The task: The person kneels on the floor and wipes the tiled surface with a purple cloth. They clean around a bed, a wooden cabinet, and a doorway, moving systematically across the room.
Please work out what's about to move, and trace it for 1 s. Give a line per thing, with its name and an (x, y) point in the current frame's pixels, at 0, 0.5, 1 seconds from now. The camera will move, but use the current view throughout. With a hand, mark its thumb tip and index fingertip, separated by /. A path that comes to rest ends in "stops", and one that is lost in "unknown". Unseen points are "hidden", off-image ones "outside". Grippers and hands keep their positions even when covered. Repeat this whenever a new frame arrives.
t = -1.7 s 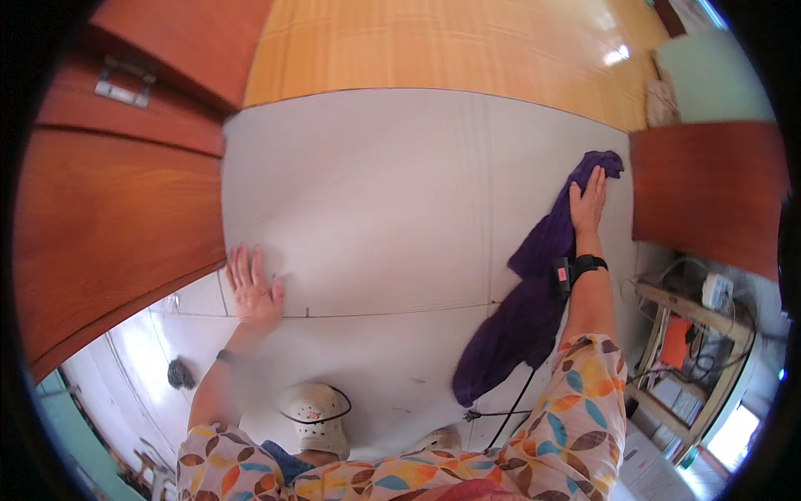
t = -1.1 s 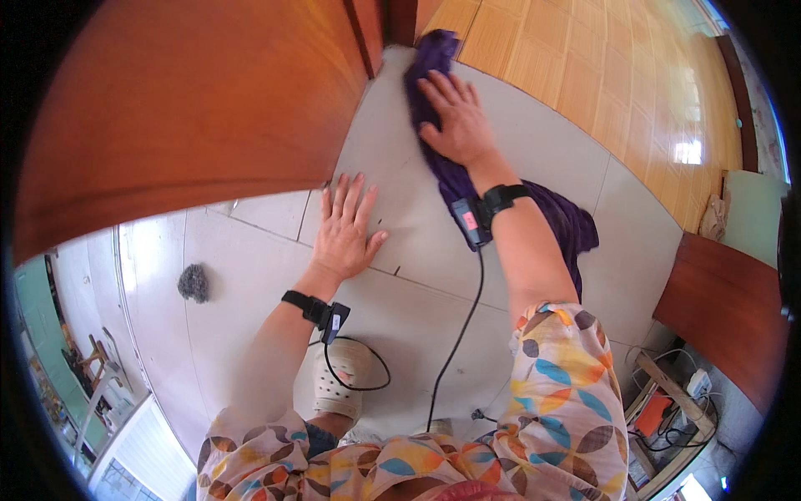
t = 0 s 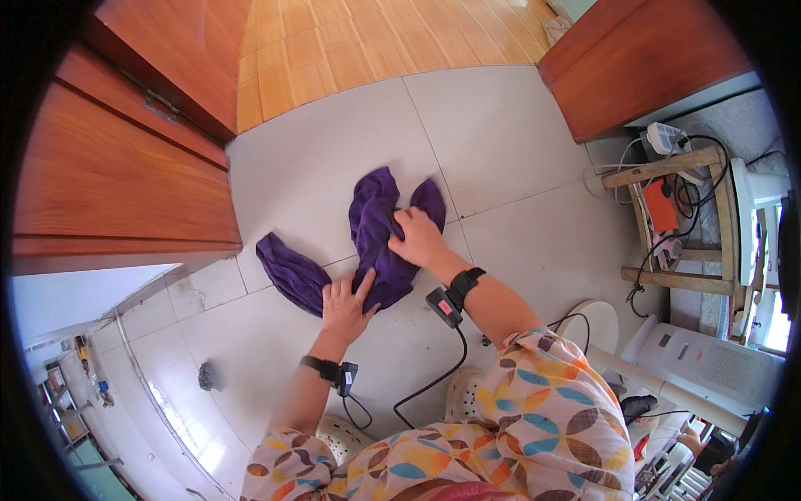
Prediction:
purple cloth: (372, 250) (310, 239) (447, 186)
left hand: (371, 311)/(365, 272) (324, 297)/(297, 275) (418, 231)/(422, 198)
right hand: (393, 241)/(395, 216) (320, 177)/(304, 174) (505, 166)/(504, 152)

